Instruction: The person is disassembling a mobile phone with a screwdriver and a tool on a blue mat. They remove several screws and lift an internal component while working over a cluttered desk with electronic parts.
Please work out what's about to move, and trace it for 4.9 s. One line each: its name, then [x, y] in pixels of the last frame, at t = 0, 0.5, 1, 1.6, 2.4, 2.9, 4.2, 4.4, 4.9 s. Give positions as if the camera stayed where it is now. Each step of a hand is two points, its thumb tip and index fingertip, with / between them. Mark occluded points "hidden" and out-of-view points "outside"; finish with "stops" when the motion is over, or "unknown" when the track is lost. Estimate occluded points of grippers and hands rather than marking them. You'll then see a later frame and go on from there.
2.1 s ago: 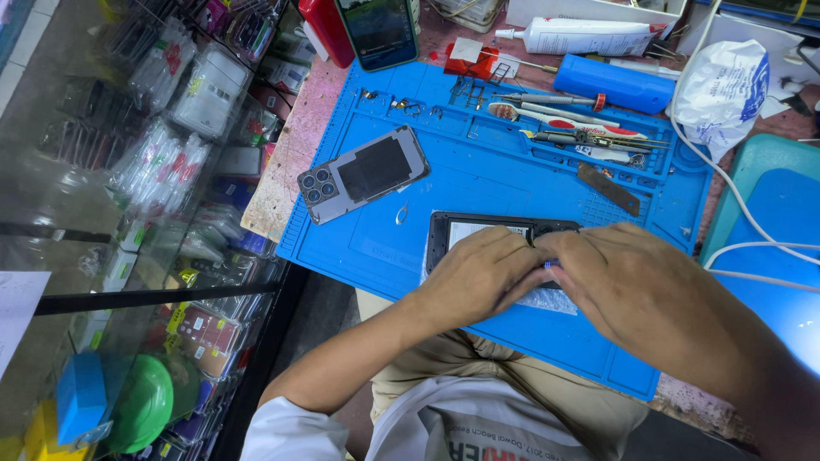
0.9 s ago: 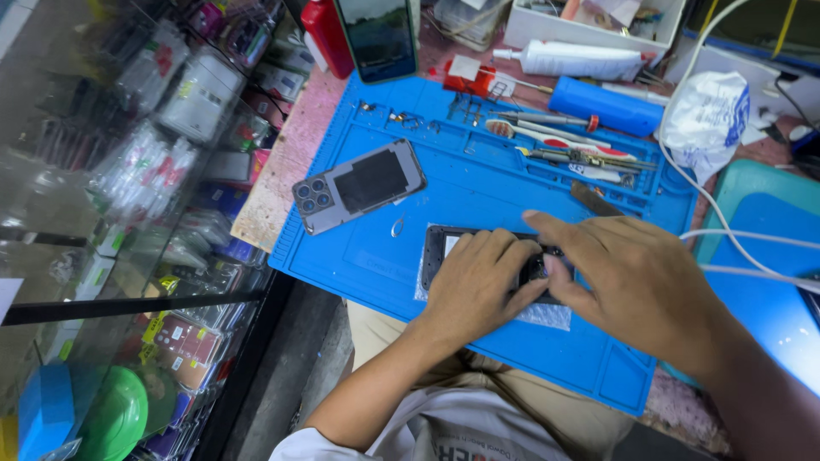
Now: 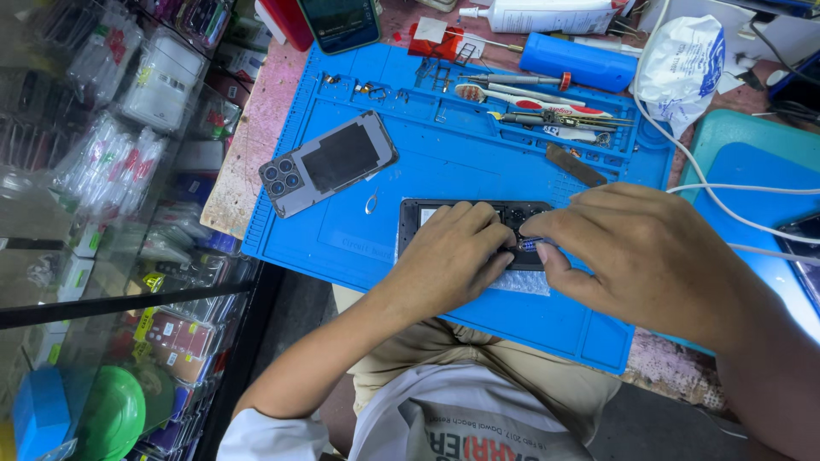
black opened smartphone: [475, 234] [492, 237] [491, 237] [476, 230] stops
small blue precision screwdriver: [533, 242] hidden hidden [552, 236] hidden hidden [531, 249] [532, 250] [538, 229]
left hand: [509, 264]/[506, 246] [515, 252]/[517, 236] [460, 69]/[490, 23] [481, 273]/[501, 221] [530, 267]/[542, 246] [532, 274]/[526, 254] [523, 260]/[521, 242] [513, 253]/[521, 231] [514, 252]/[515, 240]
right hand: [543, 257]/[538, 231] [596, 208]/[606, 187] [589, 209]/[614, 195] [533, 250]/[561, 235] [527, 264]/[550, 254] [538, 278]/[547, 259] [538, 255]/[520, 216] [540, 266]/[515, 217] [539, 260]/[525, 213]

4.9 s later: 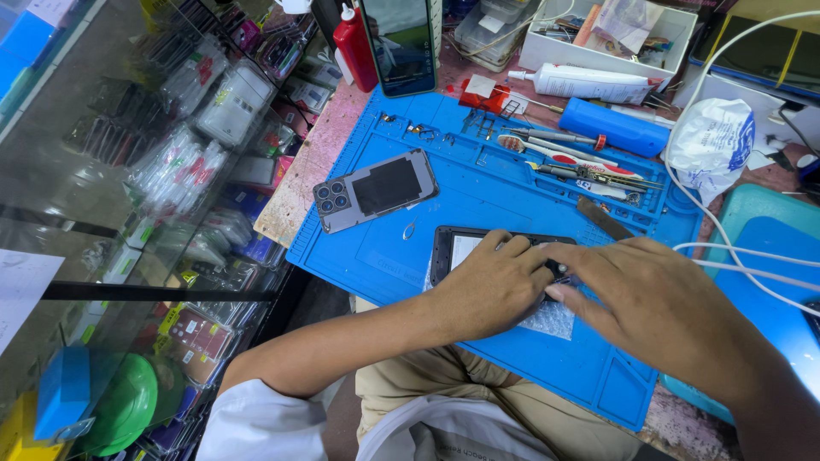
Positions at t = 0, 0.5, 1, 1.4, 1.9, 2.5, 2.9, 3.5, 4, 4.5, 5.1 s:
black opened smartphone: [502, 261] [505, 264] [510, 263] [500, 267] [498, 274] stops
small blue precision screwdriver: [561, 271] [623, 257] [617, 260] [609, 246] [595, 248] [599, 235] [572, 249] [577, 247] [580, 242] [620, 240] [614, 245]
left hand: [534, 292]/[536, 280] [547, 307]/[545, 277] [558, 181]/[579, 131] [494, 308]/[520, 276] [484, 315]/[514, 284] [488, 313]/[519, 284] [545, 309]/[546, 257] [536, 273]/[547, 225] [539, 267]/[548, 233] [548, 265]/[541, 250] [548, 97]/[592, 39]
right hand: [560, 300]/[549, 255] [627, 250]/[640, 233] [617, 247]/[631, 229] [584, 251]/[602, 246] [573, 253]/[600, 249] [577, 243]/[586, 214] [566, 263]/[564, 214] [574, 239]/[563, 207] [581, 256]/[568, 209] [624, 242]/[646, 226] [618, 233]/[639, 227]

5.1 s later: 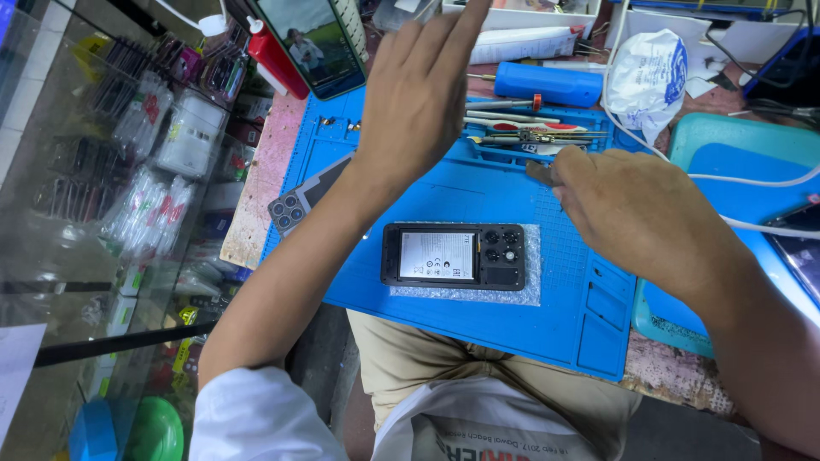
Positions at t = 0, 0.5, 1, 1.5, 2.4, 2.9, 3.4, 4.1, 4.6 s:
small blue precision screwdriver: [553, 206] [545, 213] [528, 227] [515, 239] hidden hidden hidden hidden hidden
left hand: [456, 69]/[478, 1] [457, 300]/[471, 248] [453, 298]/[467, 251] [453, 297]/[467, 250] [504, 258]/[507, 240] [510, 255]/[500, 248] [513, 253]/[504, 240] [514, 261]/[513, 239] [525, 251]/[517, 231]
right hand: [557, 192]/[576, 182] [526, 218]/[547, 201] [512, 234]/[535, 223] [510, 253]/[535, 239] [505, 244]/[502, 224] [507, 256]/[493, 216] [514, 246]/[510, 222] [510, 252]/[495, 201] [519, 227]/[537, 214]

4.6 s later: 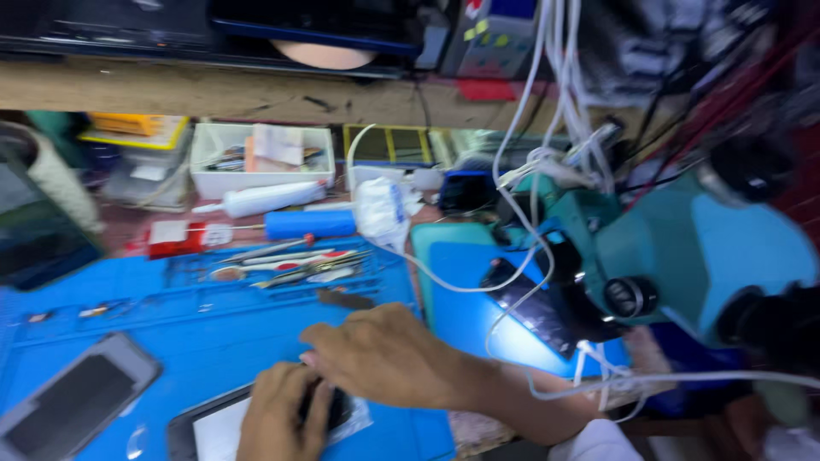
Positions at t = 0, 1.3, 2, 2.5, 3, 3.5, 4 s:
black opened smartphone: [256, 416] [278, 408] [266, 413] [265, 426] [273, 415] stops
small blue precision screwdriver: hidden hidden [348, 353] [348, 324] [346, 333] [344, 344] [344, 342]
left hand: [333, 382]/[320, 366] [332, 377]/[323, 362] [321, 388]/[318, 366] [330, 382]/[322, 376] [235, 268]/[241, 247] [305, 453]/[309, 397] [303, 458]/[311, 400]
right hand: [318, 367]/[329, 348] [331, 363]/[290, 330] [348, 363]/[351, 350] [339, 320]/[345, 302] [337, 318]/[346, 301] [329, 356]/[342, 331] [331, 352]/[346, 330]

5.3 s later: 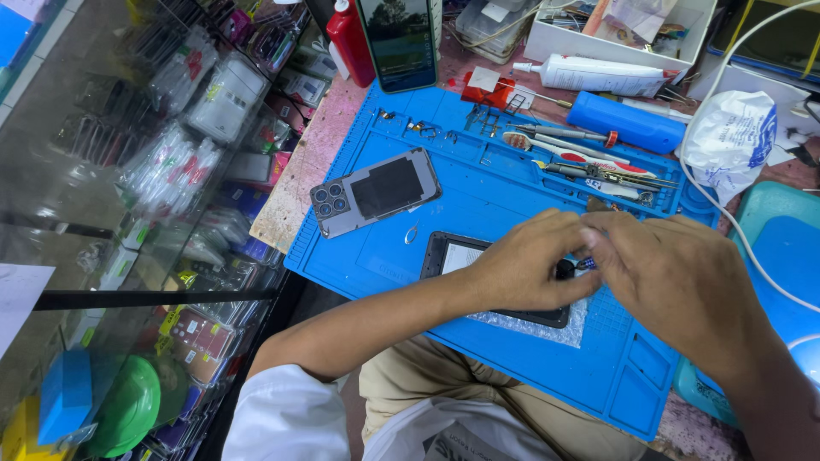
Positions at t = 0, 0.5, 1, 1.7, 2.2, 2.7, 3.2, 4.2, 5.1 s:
small blue precision screwdriver: [587, 262] [581, 263] [591, 258] [605, 259] [626, 250] [623, 253] [620, 256] [604, 262] [596, 267]
left hand: [592, 283]/[598, 250] [587, 280]/[576, 250] [538, 328]/[553, 246] [562, 273]/[558, 256] [574, 271]/[567, 265] [604, 107]/[648, 69] [517, 327]/[549, 284] [514, 323]/[545, 281] [596, 289]/[606, 266]
right hand: [586, 244]/[593, 214] [590, 251]/[591, 219] [585, 249]/[588, 211] [606, 267]/[608, 231] [627, 249]/[642, 223] [622, 243]/[651, 228] [603, 257]/[628, 248] [588, 273]/[609, 258] [592, 264]/[588, 226]

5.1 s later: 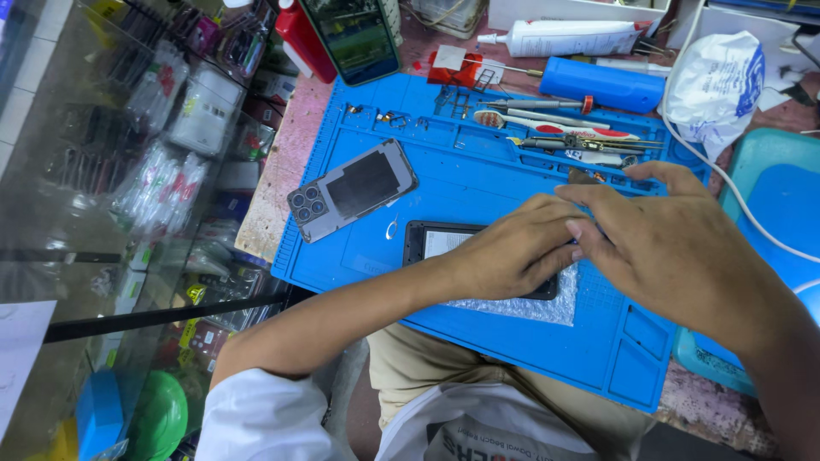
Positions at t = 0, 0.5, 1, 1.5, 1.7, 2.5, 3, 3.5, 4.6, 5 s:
black opened smartphone: [482, 260] [486, 257] [481, 253] [485, 255] [483, 252] [481, 252] [480, 249] [480, 251] [491, 253] [472, 243]
small blue precision screwdriver: [577, 237] [572, 240] [565, 235] [570, 243] [582, 227] [580, 233] [579, 232] [610, 221] [603, 213] [601, 211]
left hand: [583, 260]/[592, 235] [572, 264]/[570, 226] [504, 302]/[516, 217] [505, 303]/[516, 219] [508, 299]/[515, 217] [517, 278]/[510, 222] [515, 276]/[507, 223] [540, 243]/[543, 238] [533, 176]/[538, 123] [503, 285]/[516, 229]
right hand: [573, 235]/[567, 194] [580, 234]/[565, 199] [565, 249]/[527, 157] [583, 260]/[547, 167] [588, 249]/[567, 164] [581, 234]/[583, 194] [586, 236]/[584, 205] [603, 213]/[613, 187] [612, 198]/[638, 188] [588, 205]/[622, 207]

